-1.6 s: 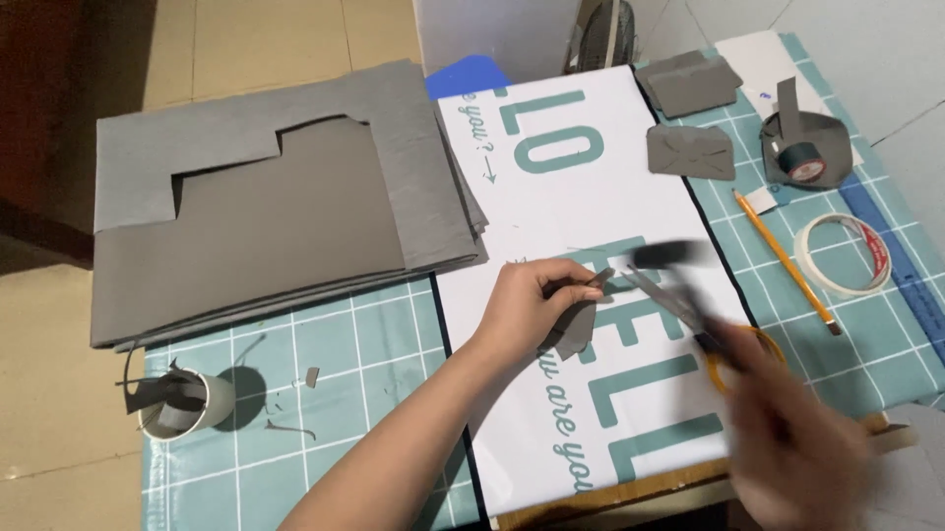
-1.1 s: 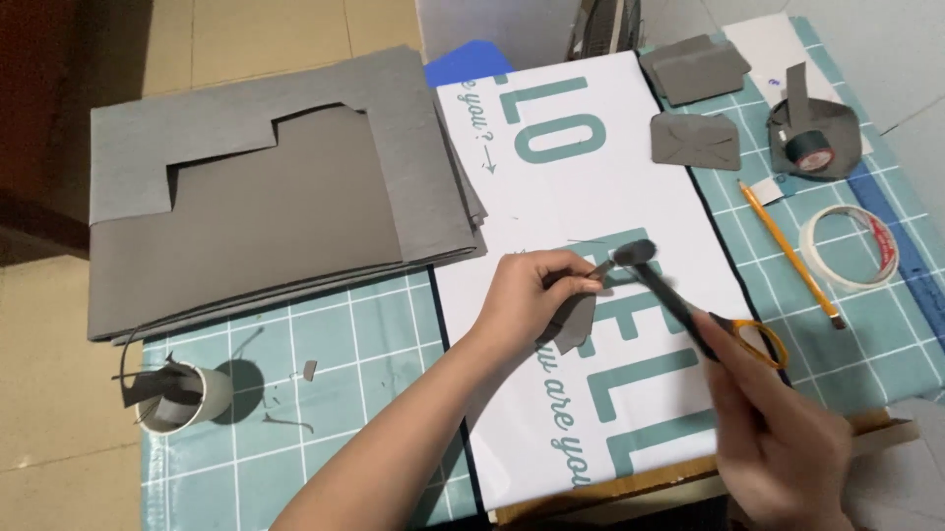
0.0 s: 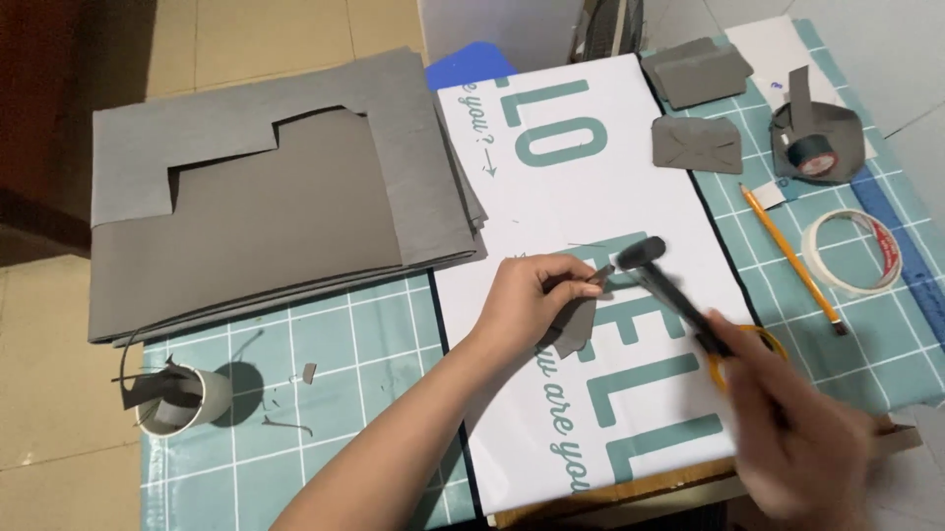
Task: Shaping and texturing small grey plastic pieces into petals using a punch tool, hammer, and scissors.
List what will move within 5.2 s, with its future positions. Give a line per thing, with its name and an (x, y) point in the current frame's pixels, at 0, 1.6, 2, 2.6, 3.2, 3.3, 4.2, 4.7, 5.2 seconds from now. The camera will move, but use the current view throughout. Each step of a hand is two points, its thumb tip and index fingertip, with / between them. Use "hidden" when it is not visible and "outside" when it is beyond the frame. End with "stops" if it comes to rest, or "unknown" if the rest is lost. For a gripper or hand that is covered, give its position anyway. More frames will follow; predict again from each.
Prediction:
small black hammer: (679, 301) (803, 338) (676, 320) (724, 322) (675, 317) (758, 336) (761, 301) stops
small rounded grey piece: (573, 319) (573, 319) (573, 319) (573, 319) (573, 319) (573, 319) (573, 319) (573, 319) (539, 303)
left hand: (597, 284)/(603, 291) (596, 286)/(598, 292) (595, 287)/(598, 294) (595, 286)/(598, 294) (595, 286)/(598, 294) (596, 286)/(599, 293) (599, 294)/(601, 290) (585, 308)/(580, 271) (573, 361)/(584, 314)
right hand: (728, 364)/(714, 315) (779, 407)/(793, 346) (737, 391)/(731, 340) (715, 374)/(709, 324) (729, 389)/(721, 333) (754, 394)/(743, 339) (637, 307)/(652, 272) (590, 278)/(598, 273) (579, 278)/(585, 269)

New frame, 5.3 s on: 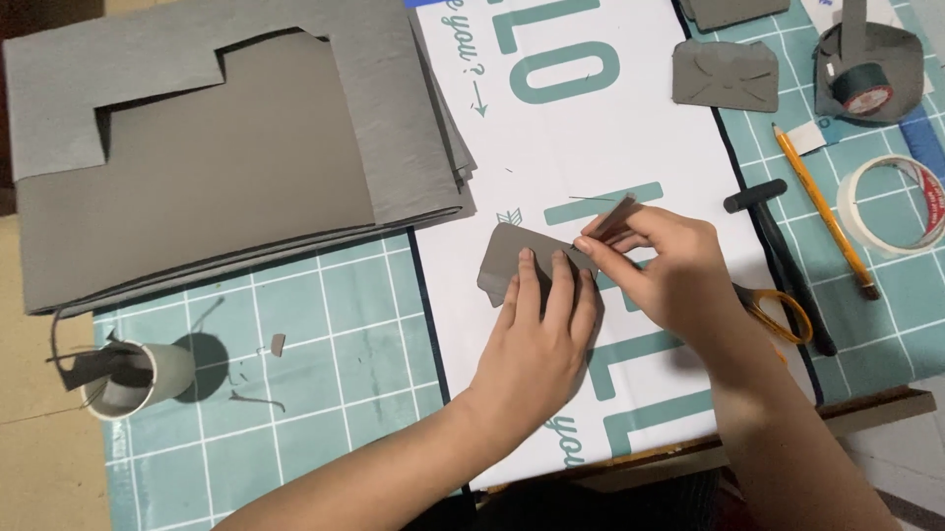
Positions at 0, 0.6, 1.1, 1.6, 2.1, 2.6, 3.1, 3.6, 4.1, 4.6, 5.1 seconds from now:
metal pronged punch: (607, 221) (679, 174) (650, 192) (639, 201) (635, 203) (635, 205) (629, 204) (628, 207) (628, 207) (629, 216) (619, 232)
left hand: (571, 328)/(584, 275) (576, 315)/(587, 269) (585, 316)/(588, 266) (590, 315)/(588, 267) (587, 313)/(587, 267) (587, 313)/(587, 268) (585, 313)/(588, 267) (589, 316)/(588, 267) (589, 316)/(588, 266) (587, 314)/(588, 268) (599, 325)/(588, 267)
right hand: (579, 242)/(585, 233) (629, 200)/(644, 195) (617, 215)/(622, 207) (610, 225)/(617, 212) (609, 228)/(612, 222) (607, 228)/(612, 226) (602, 229)/(608, 229) (602, 229)/(606, 230) (602, 228)/(604, 226) (602, 234)/(606, 232) (601, 237)/(612, 251)

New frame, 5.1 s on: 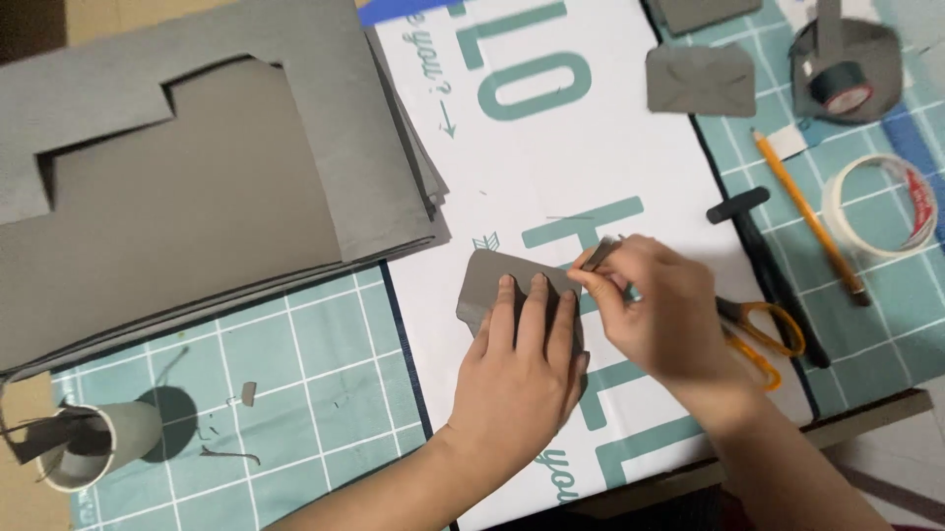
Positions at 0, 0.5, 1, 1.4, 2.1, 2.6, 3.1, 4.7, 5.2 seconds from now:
small black hammer: (768, 268) (768, 268) (768, 268) (768, 268) (760, 261) (774, 247) (733, 310) (721, 303) (744, 304)
left hand: (582, 353)/(566, 294) (605, 319)/(587, 250) (603, 273)/(601, 246) (592, 273)/(596, 259) (588, 272)/(594, 270) (590, 270)/(592, 267) (589, 270)/(593, 265) (589, 272)/(601, 278) (590, 273)/(601, 274)
right hand: (578, 263)/(590, 276) (588, 270)/(600, 282) (595, 269)/(599, 285) (607, 291)/(632, 255) (732, 264)/(736, 260) (771, 251)/(801, 255) (750, 367)/(744, 295) (775, 372)/(770, 370) (822, 353)/(848, 398)

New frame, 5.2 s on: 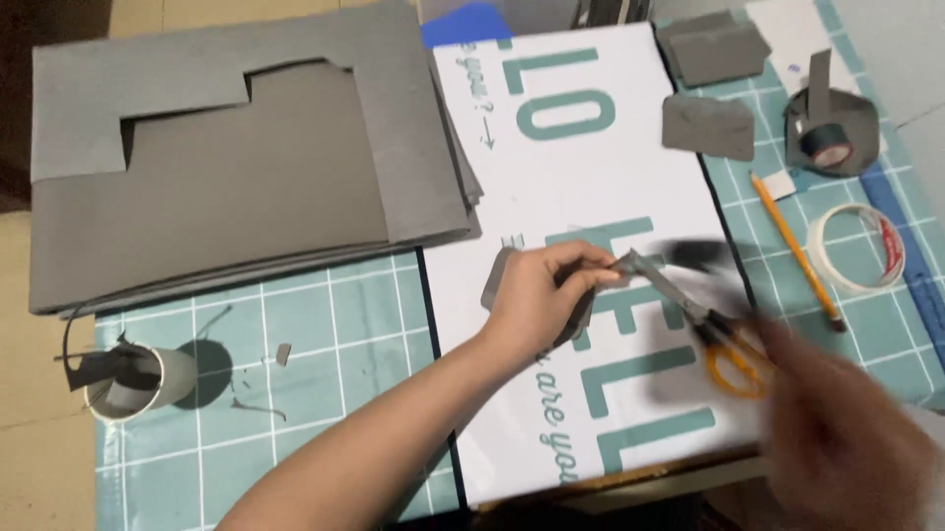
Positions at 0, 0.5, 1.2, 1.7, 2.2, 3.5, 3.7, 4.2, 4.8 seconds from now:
small black hammer: (738, 313) (702, 296) (847, 321) (692, 301) (721, 316) (713, 309) (880, 331) (804, 303) (774, 305)
right hand: (804, 354)/(826, 391) (772, 362)/(753, 328) (802, 374)/(802, 315) (763, 368)/(751, 314) (750, 376)/(739, 326) (781, 376)/(786, 318) (812, 385)/(788, 363) (781, 364)/(786, 316) (780, 379)/(809, 329)

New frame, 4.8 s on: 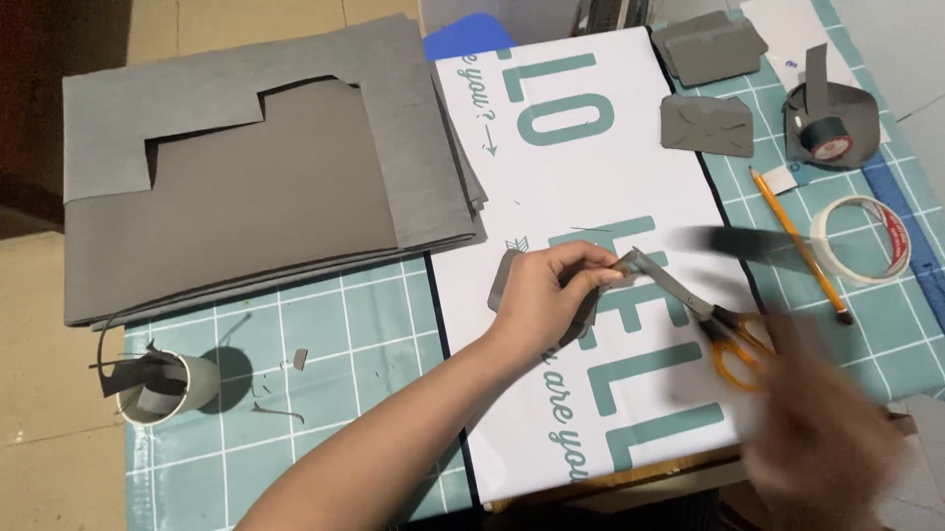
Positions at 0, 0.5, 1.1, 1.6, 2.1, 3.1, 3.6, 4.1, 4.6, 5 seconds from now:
small black hammer: (775, 302) (764, 305) (725, 300) (717, 308) (721, 300) (701, 300) (703, 296) (701, 292) (754, 304) (734, 292)
right hand: (785, 375)/(811, 325) (778, 369)/(796, 327) (756, 360)/(764, 319) (740, 359)/(751, 325) (762, 358)/(766, 314) (739, 355)/(746, 315) (754, 361)/(748, 308) (744, 352)/(734, 312) (809, 342)/(804, 399) (763, 348)/(765, 310)

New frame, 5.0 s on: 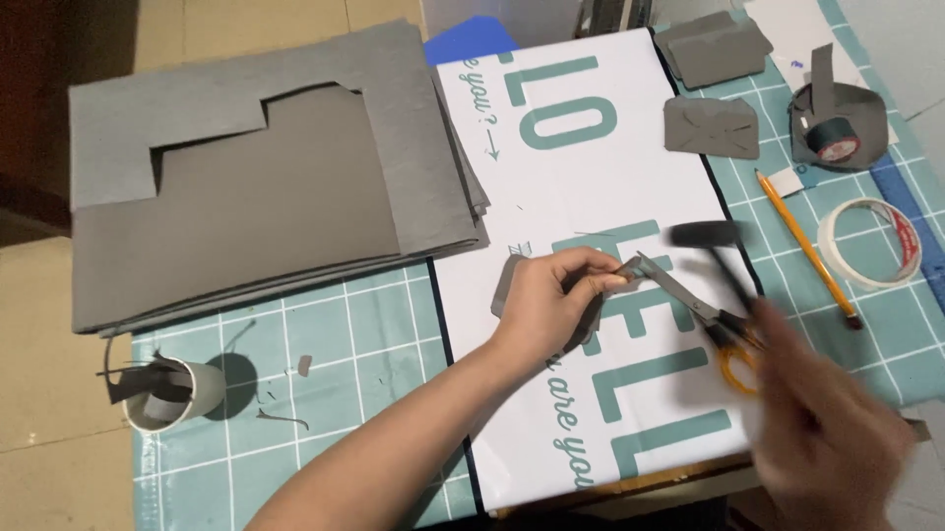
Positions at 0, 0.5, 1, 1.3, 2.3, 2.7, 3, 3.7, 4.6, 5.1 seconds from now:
small black hammer: (741, 292) (776, 307) (704, 307) (808, 248) (764, 278) stops
metal pronged punch: (626, 270) (625, 267) (623, 269) (624, 268) (631, 266) (624, 270) (626, 264) (675, 307) (629, 318) (627, 314)
small rounded grey piece: (514, 286) (514, 286) (514, 286) (514, 286) (514, 286) (514, 286) (549, 295) (548, 294) (565, 304) (552, 310)
left hand: (616, 271)/(626, 278) (615, 272)/(623, 274) (616, 272)/(623, 278) (614, 272)/(621, 274) (612, 266)/(613, 241) (575, 329)/(587, 271) (579, 338)/(597, 304) (574, 336)/(587, 307) (580, 284)/(570, 266) (579, 282)/(561, 284)
right hand: (772, 349)/(773, 311) (813, 352)/(797, 393) (783, 410)/(786, 404) (823, 314)/(822, 258) (616, 265)/(629, 272) (607, 274)/(618, 277) (604, 269)/(613, 268) (670, 305)/(658, 331) (627, 337)/(635, 364) (624, 334)/(635, 359)

